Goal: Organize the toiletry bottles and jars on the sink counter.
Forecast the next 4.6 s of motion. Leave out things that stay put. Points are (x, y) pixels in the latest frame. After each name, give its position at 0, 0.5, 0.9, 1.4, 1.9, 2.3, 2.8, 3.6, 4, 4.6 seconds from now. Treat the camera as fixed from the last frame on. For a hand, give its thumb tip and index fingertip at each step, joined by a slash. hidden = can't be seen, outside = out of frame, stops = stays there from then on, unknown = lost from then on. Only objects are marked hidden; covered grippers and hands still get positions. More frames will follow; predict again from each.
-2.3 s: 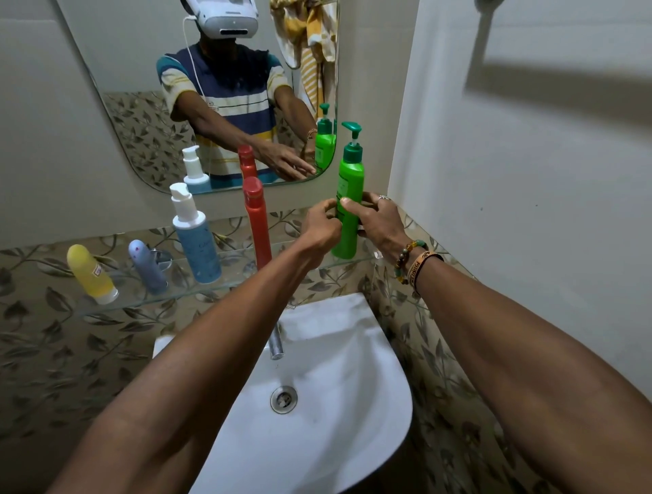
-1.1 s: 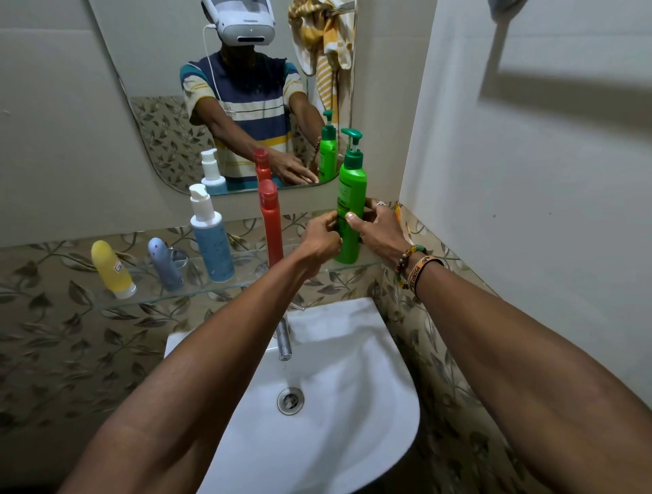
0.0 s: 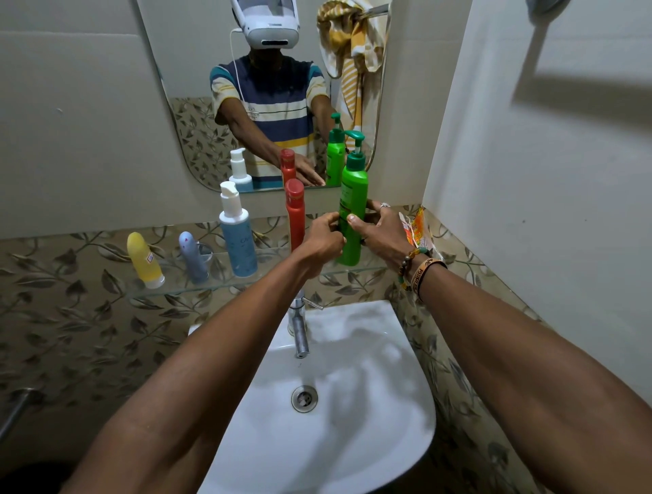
left hand: (339, 247)/(345, 217) (347, 243)/(344, 218) (344, 247)/(341, 219) (347, 245)/(340, 218) (353, 244)/(345, 226) (351, 249)/(347, 229) (341, 250)/(336, 226) (339, 243)/(349, 219) (366, 237)/(373, 217) (387, 238)/(396, 217)
right hand: (351, 218)/(357, 203) (349, 234)/(358, 207) (348, 236)/(356, 211) (348, 235)/(356, 210) (348, 237)/(357, 215) (349, 236)/(365, 213) (350, 241)/(369, 221) (370, 225)/(389, 200) (388, 227)/(407, 206) (403, 236)/(432, 213)

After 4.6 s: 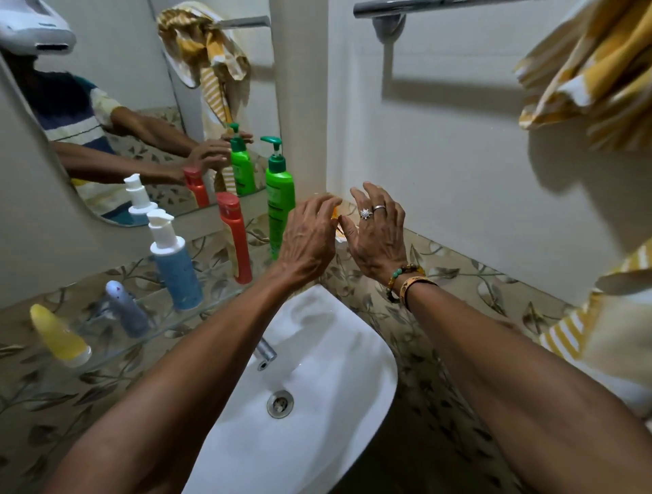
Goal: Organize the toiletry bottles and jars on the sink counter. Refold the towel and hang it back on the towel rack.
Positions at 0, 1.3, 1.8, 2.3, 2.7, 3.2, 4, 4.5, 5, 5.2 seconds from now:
left hand: (334, 221)/(333, 202) (429, 244)/(421, 204) (467, 263)/(455, 215) (566, 310)/(565, 244) outside outside outside outside outside outside
right hand: (345, 216)/(358, 192) (445, 243)/(471, 210) (480, 265)/(510, 229) (619, 338)/outside outside outside unknown

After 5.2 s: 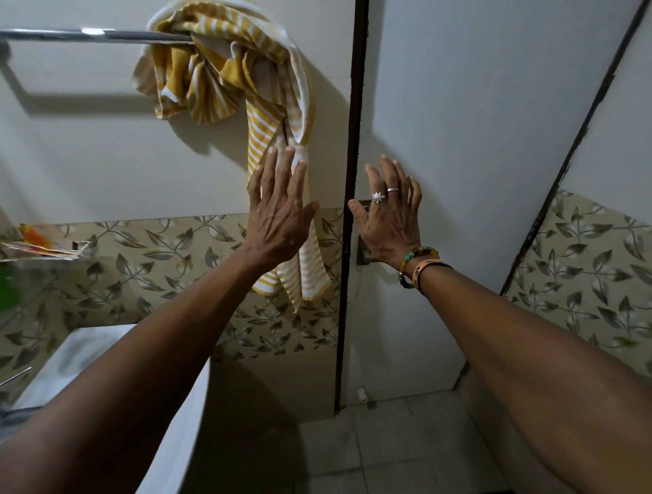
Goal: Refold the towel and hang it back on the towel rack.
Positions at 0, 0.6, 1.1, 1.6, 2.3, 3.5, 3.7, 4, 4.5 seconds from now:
yellow and white striped towel: (270, 117) (270, 117) (270, 117) (270, 117) (270, 117) (268, 125) (268, 126) (275, 132) (279, 138)
left hand: (315, 198)/(295, 158) (317, 180)/(294, 140) (313, 188)/(291, 153) (307, 177)/(282, 144) (295, 167)/(268, 135) unknown
right hand: (354, 201)/(372, 167) (354, 173)/(372, 140) (346, 182)/(360, 154) (339, 174)/(354, 147) (327, 162)/(339, 134) unknown

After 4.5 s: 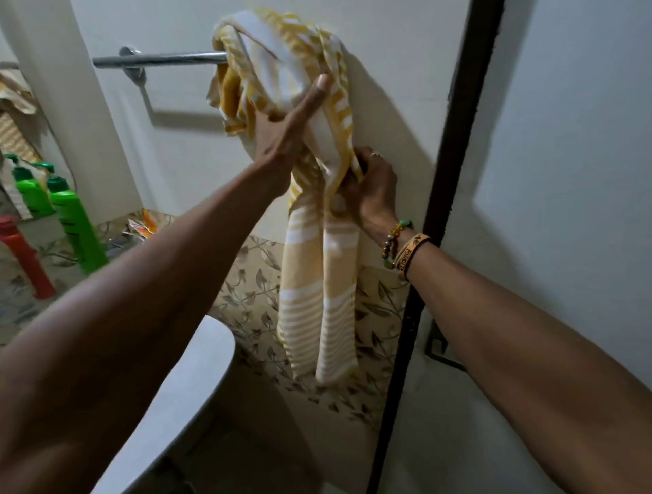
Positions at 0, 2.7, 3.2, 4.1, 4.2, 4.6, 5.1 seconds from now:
yellow and white striped towel: (316, 173) (357, 317) (316, 290) (343, 340) (347, 342) (338, 344) (317, 339)
left hand: (327, 81)/(285, 95) (332, 269)/(305, 254) (294, 283)/(277, 274) (298, 222)/(284, 243) (331, 254)/(298, 245) (279, 221)/(274, 211) (260, 205)/(269, 202)
right hand: (330, 169)/(337, 162) (359, 226)/(357, 229) (364, 182)/(354, 205) (338, 178)/(342, 200) (337, 179)/(342, 201) (335, 189)/(348, 190) (334, 201)/(356, 198)

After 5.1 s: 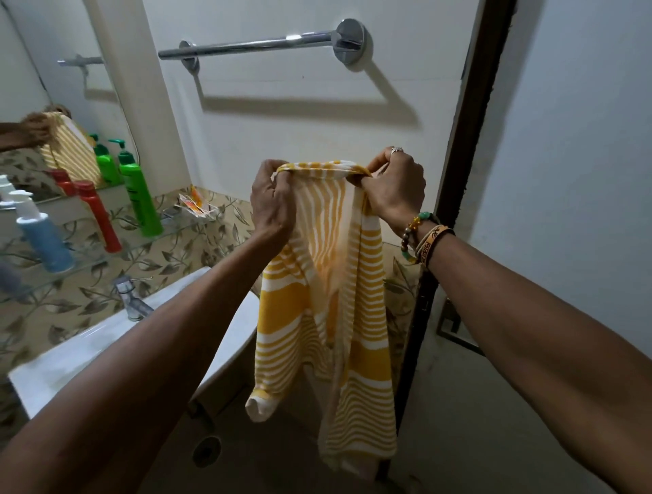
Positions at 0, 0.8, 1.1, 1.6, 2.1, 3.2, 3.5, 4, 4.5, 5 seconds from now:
yellow and white striped towel: (326, 295) (326, 301) (327, 290) (325, 284) (316, 325) (323, 308) (337, 306) (346, 305) (321, 324) (318, 330)
left hand: (283, 173)/(291, 171) (294, 145)/(300, 161) (285, 167)/(285, 161) (257, 215)/(256, 211) (317, 190)/(302, 199) (317, 199)/(310, 197) (300, 231)/(289, 246) (286, 190)/(293, 197) (336, 221)/(325, 202) (317, 234)/(300, 226)
right hand: (349, 173)/(368, 171) (343, 184)/(348, 189) (388, 160)/(389, 162) (413, 149)/(410, 147) (309, 214)/(313, 213) (309, 204)/(316, 221) (359, 183)/(362, 192) (335, 199)/(338, 202) (338, 203)/(334, 197) (337, 198)/(330, 195)

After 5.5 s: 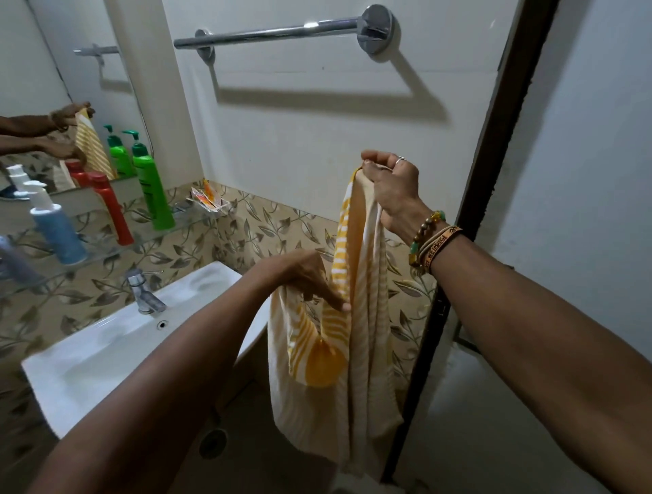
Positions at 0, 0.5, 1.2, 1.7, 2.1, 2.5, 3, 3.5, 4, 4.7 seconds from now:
yellow and white striped towel: (341, 331) (342, 321) (342, 341) (346, 355) (336, 339) (330, 331) (338, 354) (343, 324) (341, 332) (340, 331)
left hand: (349, 304)/(320, 296) (323, 249)/(323, 264) (329, 220)/(323, 198) (344, 242)/(347, 238) (314, 195)/(313, 190) (284, 235)/(285, 214) (340, 251)/(332, 247) (326, 201)/(320, 204) (339, 248)/(338, 230) (299, 232)/(296, 220)
right hand: (366, 168)/(362, 159) (382, 165)/(384, 155) (344, 201)/(340, 195) (346, 224)/(347, 212) (356, 244)/(363, 235) (354, 239)/(361, 241) (351, 249)/(344, 242) (385, 240)/(381, 231) (340, 226)/(344, 221) (351, 247)/(360, 239)

